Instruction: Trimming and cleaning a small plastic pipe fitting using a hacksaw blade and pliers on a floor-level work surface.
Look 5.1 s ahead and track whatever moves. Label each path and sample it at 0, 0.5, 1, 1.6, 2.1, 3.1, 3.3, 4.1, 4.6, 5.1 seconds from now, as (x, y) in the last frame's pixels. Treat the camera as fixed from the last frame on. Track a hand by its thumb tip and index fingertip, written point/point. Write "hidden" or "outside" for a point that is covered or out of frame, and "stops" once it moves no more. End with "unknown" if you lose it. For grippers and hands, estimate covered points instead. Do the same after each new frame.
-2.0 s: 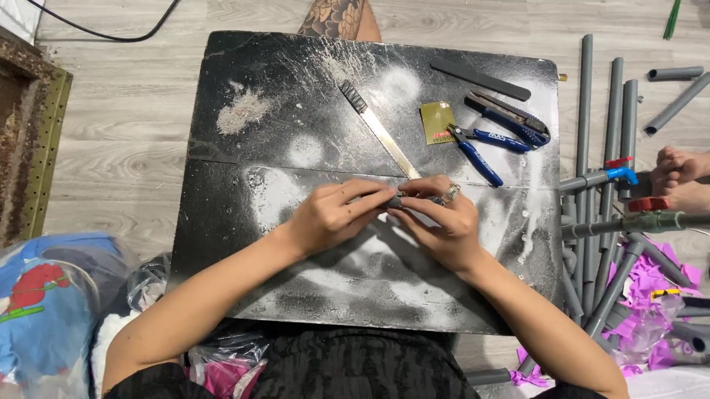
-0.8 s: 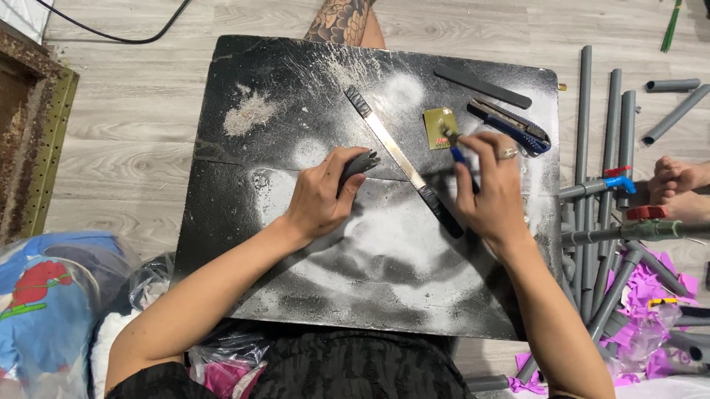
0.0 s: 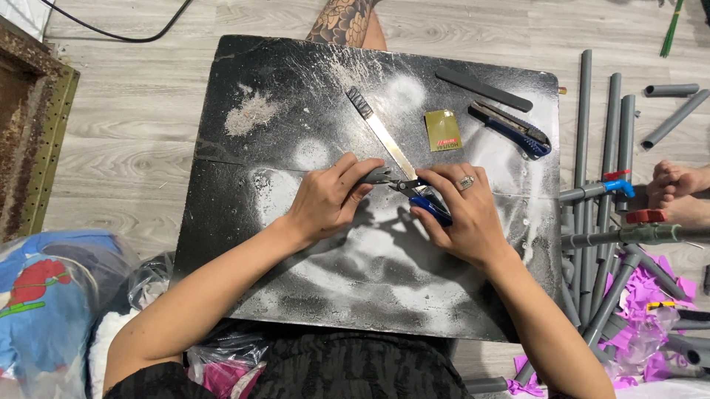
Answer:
short gray plastic pipe piece: (374, 175) (378, 181) (380, 186) (373, 184) (384, 183) (374, 170) (371, 168) (374, 192) (382, 190) (379, 180)
blue-handled cutting pliers: (424, 197) (423, 202) (417, 204) (403, 202) (418, 204) (422, 195) (432, 195) (414, 214) (416, 210) (412, 201)
left hand: (370, 186)/(382, 164) (375, 194)/(385, 173) (380, 198)/(391, 167) (378, 192)/(377, 175) (379, 192)/(388, 169) (371, 176)/(385, 164) (361, 176)/(373, 157) (376, 200)/(372, 189) (381, 193)/(376, 211) (369, 184)/(378, 204)
right hand: (410, 208)/(416, 169) (411, 212)/(414, 178) (409, 213)/(411, 185) (395, 208)/(410, 191) (405, 208)/(408, 186) (408, 201)/(419, 178) (420, 196)/(426, 172) (402, 216)/(408, 194) (406, 216)/(412, 188) (398, 204)/(411, 173)

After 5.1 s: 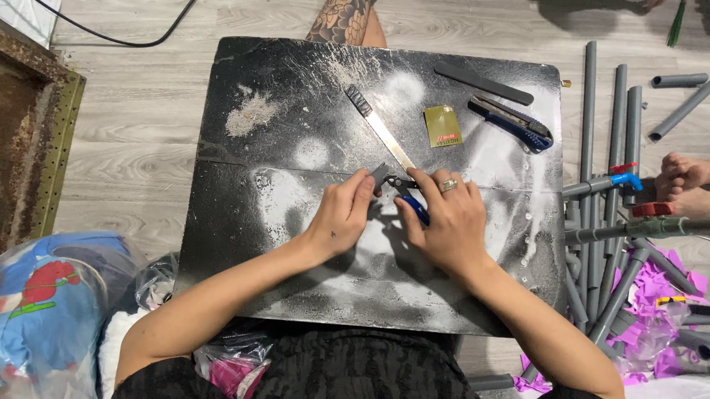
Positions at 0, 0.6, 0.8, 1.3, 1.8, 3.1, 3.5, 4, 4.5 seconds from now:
short gray plastic pipe piece: (378, 176) (375, 174) (376, 176) (380, 183) (375, 200) (376, 184) (379, 190) (368, 185) (370, 175)
blue-handled cutting pliers: (410, 196) (418, 198) (419, 198) (419, 203) (412, 218) (420, 205) (419, 207) (403, 202) (424, 200)
left hand: (368, 180)/(378, 200) (376, 185)/(382, 175) (376, 187)/(383, 175) (377, 192)/(386, 181) (372, 191)/(363, 214) (375, 190)/(379, 191) (380, 195)/(380, 192) (374, 186)/(374, 195) (373, 183)/(378, 175)
right hand: (398, 200)/(410, 169) (403, 203)/(411, 168) (404, 203)/(411, 168) (405, 208)/(407, 176) (396, 223)/(396, 201) (403, 210)/(407, 178) (407, 214)/(408, 186) (396, 205)/(408, 172) (409, 203)/(414, 172)

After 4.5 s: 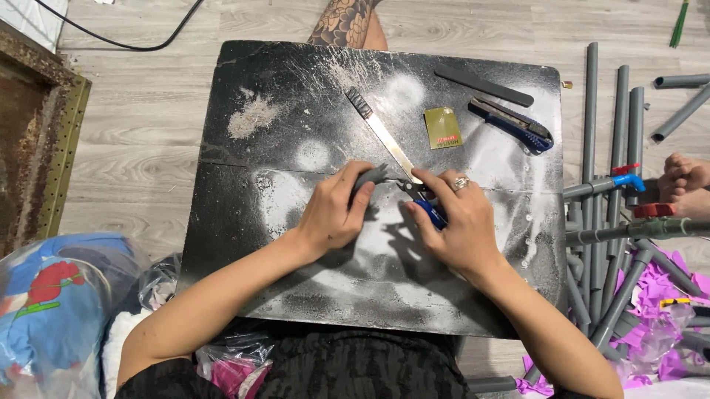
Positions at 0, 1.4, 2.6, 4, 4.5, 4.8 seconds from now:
short gray plastic pipe piece: (371, 176) (372, 196) (377, 189) (362, 207) (371, 197) (365, 195)
blue-handled cutting pliers: (424, 201) (402, 212) (411, 211) (408, 218) (403, 211) (402, 210)
left hand: (373, 184)/(378, 176) (361, 188)/(373, 221) (368, 186)/(351, 208) (370, 194)/(361, 218) (363, 181)/(368, 225) (361, 175)/(362, 221)
right hand: (409, 204)/(413, 173) (393, 215)/(402, 185) (394, 214)/(396, 187) (394, 221)/(393, 200) (394, 215)/(399, 187) (388, 212)/(392, 184)

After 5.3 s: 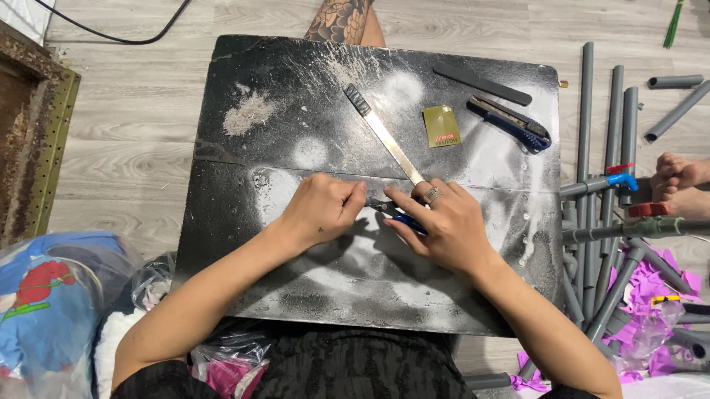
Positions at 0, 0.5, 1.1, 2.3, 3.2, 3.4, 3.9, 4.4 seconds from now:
short gray plastic pipe piece: (367, 196) (361, 191) (353, 174) (373, 195) (372, 185) stops
blue-handled cutting pliers: (403, 215) (396, 211) (414, 199) (415, 213) (415, 208) (416, 210) (414, 213) (409, 212)
left hand: (366, 185)/(340, 211) (358, 176)/(347, 216) (340, 161)/(350, 194) (377, 197)/(367, 185) (378, 185)/(369, 180) (383, 188)/(373, 180) (377, 191)/(380, 188) (376, 186)/(379, 182)
right hand: (389, 216)/(389, 193) (384, 212)/(390, 187) (402, 199)/(410, 170) (403, 214)/(405, 185) (402, 211)/(406, 184) (404, 215)/(406, 191) (400, 215)/(399, 196) (400, 217)/(402, 197)

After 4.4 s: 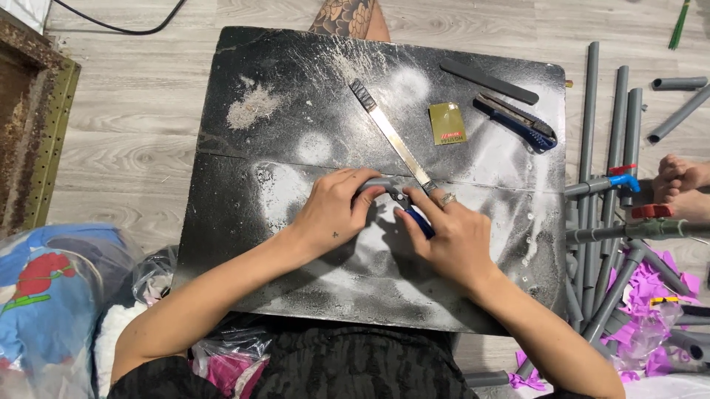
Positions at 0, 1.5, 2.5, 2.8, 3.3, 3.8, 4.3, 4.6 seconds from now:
short gray plastic pipe piece: (378, 184) (374, 193) (373, 184) (378, 193) stops
blue-handled cutting pliers: (414, 211) (422, 214) stops
right hand: (405, 216)/(407, 195) (399, 217)/(396, 201) (404, 219)/(410, 199) (408, 218)/(407, 207) stops

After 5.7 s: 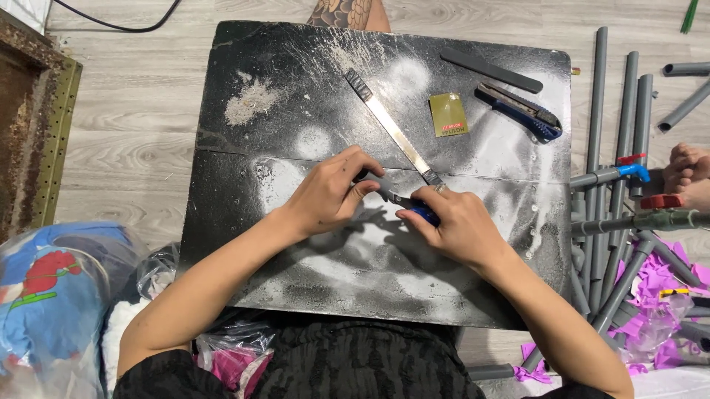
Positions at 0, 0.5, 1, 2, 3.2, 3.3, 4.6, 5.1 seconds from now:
short gray plastic pipe piece: (378, 186) (378, 186) (378, 187) (375, 183) (378, 187) (378, 187) (379, 171) (377, 173)
blue-handled cutting pliers: (418, 207) (419, 206) (420, 206) (417, 207) (420, 209) (419, 209) (430, 196) (427, 200)
left hand: (382, 183)/(381, 174) (379, 181)/(380, 174) (379, 183)/(380, 178) (379, 184)/(378, 177) (384, 185)/(381, 178) (385, 185)/(381, 177) (373, 171)/(382, 162) (375, 173)/(387, 166)
right hand: (403, 214)/(413, 200) (404, 215)/(409, 198) (404, 214)/(411, 198) (402, 214)/(413, 198) (407, 215)/(418, 204) (407, 214)/(419, 203) (412, 202)/(424, 183) (412, 205)/(423, 188)

